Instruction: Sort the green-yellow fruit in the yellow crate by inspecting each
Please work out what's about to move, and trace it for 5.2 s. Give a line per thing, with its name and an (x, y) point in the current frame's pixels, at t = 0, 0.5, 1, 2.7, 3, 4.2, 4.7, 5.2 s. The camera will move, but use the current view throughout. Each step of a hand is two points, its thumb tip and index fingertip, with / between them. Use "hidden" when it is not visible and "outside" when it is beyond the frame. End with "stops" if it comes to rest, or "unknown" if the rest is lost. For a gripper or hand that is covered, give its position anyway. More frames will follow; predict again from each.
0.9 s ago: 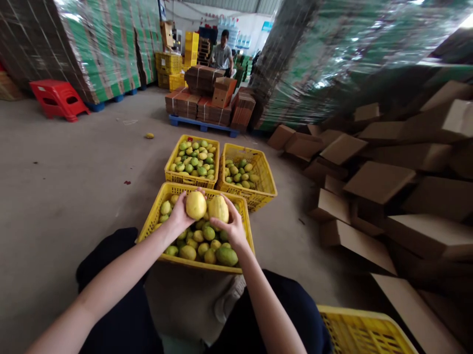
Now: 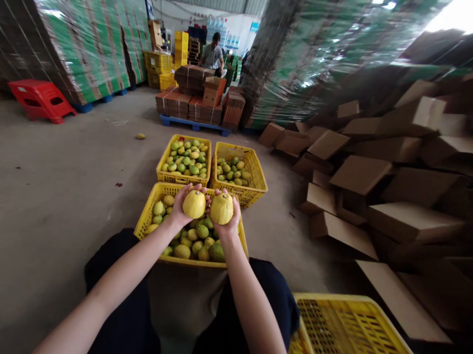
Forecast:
smooth yellow lemon: (194, 205) (190, 206) (194, 197) hidden (180, 156) hidden hidden hidden
ridged yellow lemon: (222, 208) (221, 209) (217, 201) (243, 205) (242, 200) hidden hidden hidden
right hand: (229, 194)/(223, 192) (228, 193)/(219, 191) (229, 195)/(219, 187) (253, 199)/(248, 191) (250, 197)/(245, 189) (253, 186)/(249, 182) (237, 200)/(238, 196) (250, 207)/(254, 202)

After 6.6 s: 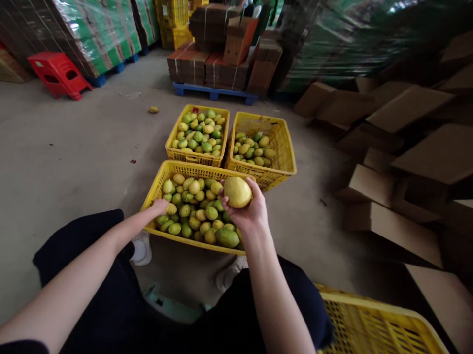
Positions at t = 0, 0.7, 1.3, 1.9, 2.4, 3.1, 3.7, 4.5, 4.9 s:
large pale yellow lemon: (237, 192) (218, 184) (217, 172) (209, 195) (210, 187) (211, 187) (222, 182) (213, 190) (209, 190)
small bright yellow lemon: (169, 208) (187, 178) (189, 170) (189, 183) (190, 177) (193, 173) (190, 173) (192, 181) (192, 178)
left hand: (184, 211)/(177, 206) (194, 189)/(193, 165) (195, 179)/(197, 155) (194, 163)/(203, 182) (188, 159)/(201, 178) (197, 168)/(202, 177) (202, 190)/(189, 142) (194, 174)/(190, 169) (187, 157)/(197, 164)
right hand: (243, 178)/(232, 177) (201, 193)/(221, 169) (206, 176)/(218, 156) (215, 173)/(197, 184) (214, 184)/(203, 195) (214, 181)/(207, 196) (207, 192)/(233, 165) (207, 202)/(221, 180) (206, 204)/(217, 178)

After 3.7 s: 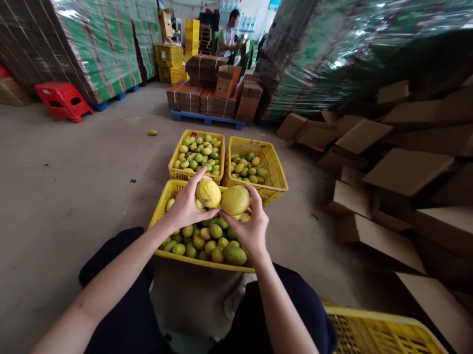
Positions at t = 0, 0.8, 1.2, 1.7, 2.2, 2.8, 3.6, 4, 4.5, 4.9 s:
large pale yellow lemon: (235, 201) (226, 207) (223, 207) (225, 210) (224, 209) (223, 203) (229, 206) (236, 208) (227, 204) (231, 200)
small bright yellow lemon: (208, 193) (208, 200) (203, 197) (207, 200) (204, 203) (204, 198) (200, 195) (195, 194) (196, 194) (207, 190)
left hand: (217, 208)/(207, 167) (211, 193)/(205, 189) (200, 178)/(207, 184) (218, 201)/(211, 194) (207, 188)/(212, 192) (204, 181)/(210, 187) (198, 180)/(209, 180) (195, 181)/(202, 180) (191, 188)/(203, 188) (212, 193)/(207, 175)
right hand: (222, 210)/(244, 185) (221, 220)/(232, 198) (222, 221)/(229, 197) (218, 222)/(225, 200) (220, 219)/(225, 198) (229, 198)/(224, 194) (239, 193)/(228, 189) (246, 191)/(232, 194) (234, 195)/(224, 196) (234, 197)/(234, 190)

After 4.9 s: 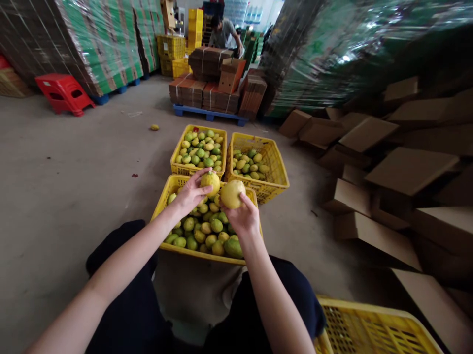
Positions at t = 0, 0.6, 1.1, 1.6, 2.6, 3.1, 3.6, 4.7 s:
large pale yellow lemon: (233, 194) (232, 196) (253, 206) (287, 221) (215, 254) (259, 149) hidden hidden
small bright yellow lemon: (210, 184) (208, 179) (206, 198) (194, 237) hidden hidden hidden hidden
left hand: (214, 187)/(210, 169) (208, 181)/(206, 166) (212, 194)/(214, 191) (201, 226)/(201, 223) (162, 192)/(168, 186) (151, 182)/(155, 177) (170, 184)/(174, 183) (171, 186)/(183, 182)
right hand: (237, 190)/(236, 184) (230, 204)/(242, 185) (266, 193)/(255, 187) (299, 213)/(292, 206) (212, 239)/(215, 241) (258, 174)/(256, 176) (219, 235)/(219, 229) (194, 189)/(195, 188)

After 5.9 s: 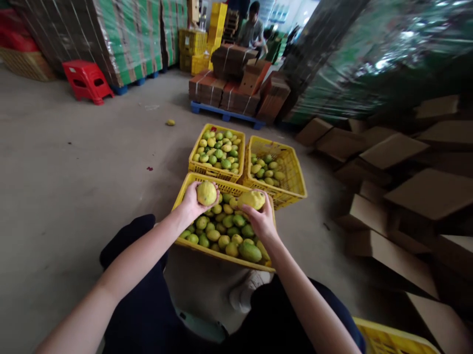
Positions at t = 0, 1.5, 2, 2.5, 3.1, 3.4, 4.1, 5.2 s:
pale green-yellow lemon: (207, 194) (220, 205) (219, 209) (220, 206) (222, 202) (228, 206) (233, 214) (217, 210)
bumpy deep yellow lemon: (251, 201) (248, 210) (243, 217) (239, 216) (250, 208) (249, 215) (248, 220) (244, 222)
left hand: (204, 183)/(210, 178) (217, 193)/(220, 194) (215, 192)/(219, 195) (212, 190)/(216, 191) (220, 189)/(226, 191) (228, 186)/(234, 197) (236, 197)/(239, 208) (222, 197)/(227, 202)
right hand: (239, 202)/(246, 192) (240, 208)/(249, 204) (246, 200)/(239, 206) (242, 199)/(234, 203) (257, 194)/(251, 198) (256, 201)/(246, 206) (258, 208)/(246, 212) (248, 209)/(243, 212)

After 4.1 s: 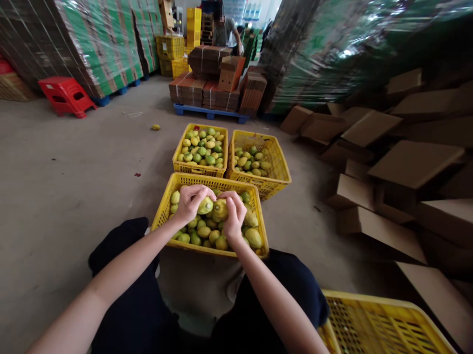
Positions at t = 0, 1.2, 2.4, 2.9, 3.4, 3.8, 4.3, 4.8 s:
pale green-yellow lemon: (205, 205) (196, 205) (207, 203) (204, 184) (219, 182) (218, 184) (218, 179) (213, 179)
bumpy deep yellow lemon: (220, 208) (222, 212) (238, 214) (227, 197) (244, 184) (241, 187) (241, 184) (236, 183)
left hand: (207, 188)/(210, 198) (200, 191)/(204, 196) (201, 196)/(212, 194) (196, 175)/(216, 183) (226, 200)/(214, 172) (221, 199)/(214, 169) (209, 185)/(212, 170) (215, 186)/(213, 175)
right hand: (228, 196)/(219, 202) (224, 199)/(221, 203) (245, 209)/(237, 206) (234, 185)/(220, 190) (231, 192)/(256, 177) (232, 198)/(250, 180) (243, 194)/(250, 181) (242, 189)/(243, 180)

